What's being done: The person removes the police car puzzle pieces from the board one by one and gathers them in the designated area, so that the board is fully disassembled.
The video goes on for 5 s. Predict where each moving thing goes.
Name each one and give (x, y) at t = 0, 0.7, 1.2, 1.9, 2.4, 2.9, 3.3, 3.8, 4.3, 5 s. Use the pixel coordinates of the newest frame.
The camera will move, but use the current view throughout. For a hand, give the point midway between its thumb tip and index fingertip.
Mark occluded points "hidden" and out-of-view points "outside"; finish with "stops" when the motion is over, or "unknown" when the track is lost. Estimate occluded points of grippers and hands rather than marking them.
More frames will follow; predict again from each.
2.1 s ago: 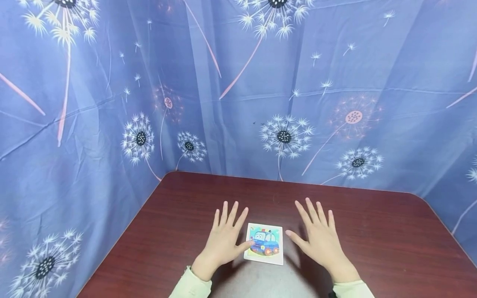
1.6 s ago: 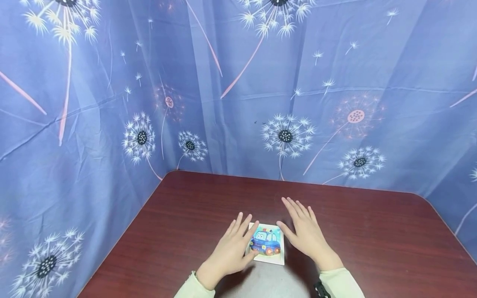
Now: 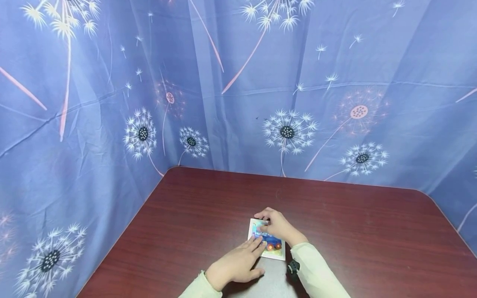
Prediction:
turquoise and green corner puzzle piece: (257, 226) (257, 226) (258, 226) (257, 226) (260, 223) (277, 218) (290, 220) (297, 224) stops
right hand: (259, 223) (259, 226) (260, 226) (261, 223) (263, 219) (282, 214) (294, 217) (300, 221) stops

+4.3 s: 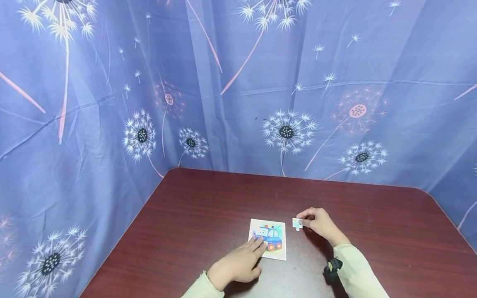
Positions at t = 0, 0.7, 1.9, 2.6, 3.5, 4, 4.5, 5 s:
puzzle piece with red siren: (268, 227) (268, 227) (267, 227) (267, 226) (268, 225) (268, 224) (273, 219) (294, 214)
right hand: (301, 221) (300, 219) (266, 228) (267, 229) (270, 224) (272, 222) (277, 216) (296, 211)

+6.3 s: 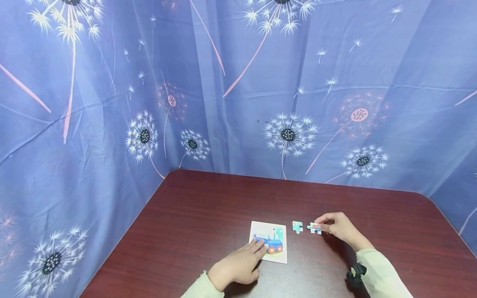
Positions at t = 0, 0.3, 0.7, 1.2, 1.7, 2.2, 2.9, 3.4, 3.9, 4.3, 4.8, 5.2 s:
turquoise corner puzzle piece: (279, 232) (279, 232) (279, 232) (279, 232) (279, 232) (279, 232) (280, 232) (280, 232) (279, 231) (278, 230) (280, 229) (289, 225)
right hand: (318, 226) (319, 227) (320, 227) (315, 222) (298, 217) (281, 224) (277, 235) (278, 236) (278, 232) (279, 230) (282, 225) (290, 222)

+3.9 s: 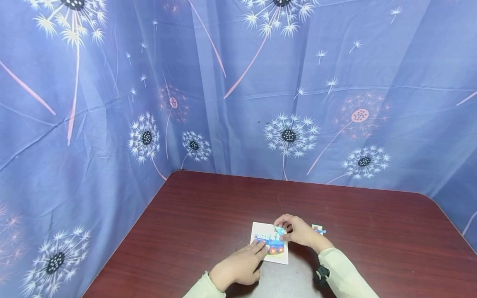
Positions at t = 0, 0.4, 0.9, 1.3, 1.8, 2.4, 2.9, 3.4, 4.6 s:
turquoise corner puzzle piece: (280, 232) (279, 231) (281, 229) (290, 225) (304, 221) (328, 224) (336, 230) stops
right hand: (279, 232) (280, 230) (283, 226) (291, 222) (305, 218) (330, 221) (338, 228) (340, 230) (336, 225)

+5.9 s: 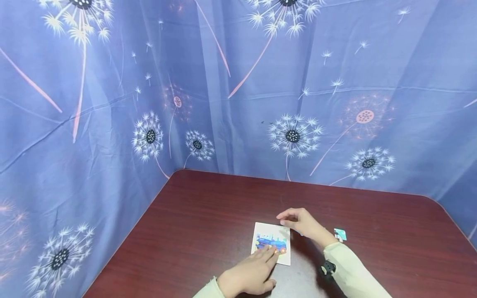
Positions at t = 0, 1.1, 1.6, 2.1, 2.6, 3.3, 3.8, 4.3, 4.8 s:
blue and white edge puzzle piece: (260, 241) (261, 241) (261, 240) (261, 239) (261, 239) (260, 238) (262, 232) (277, 224) (292, 226)
right hand: (282, 221) (264, 236) (263, 237) (263, 237) (263, 238) (262, 237) (265, 230) (280, 223) (295, 223)

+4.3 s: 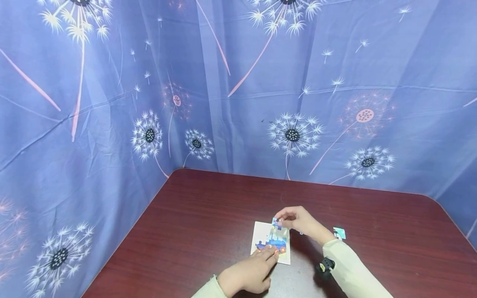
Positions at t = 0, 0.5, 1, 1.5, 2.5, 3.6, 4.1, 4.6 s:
blue and white edge puzzle piece: (277, 223) (292, 225) (300, 236) (302, 240) (302, 242) hidden hidden hidden
right hand: (280, 222) (294, 222) (304, 236) (308, 240) (305, 240) (276, 238) stops

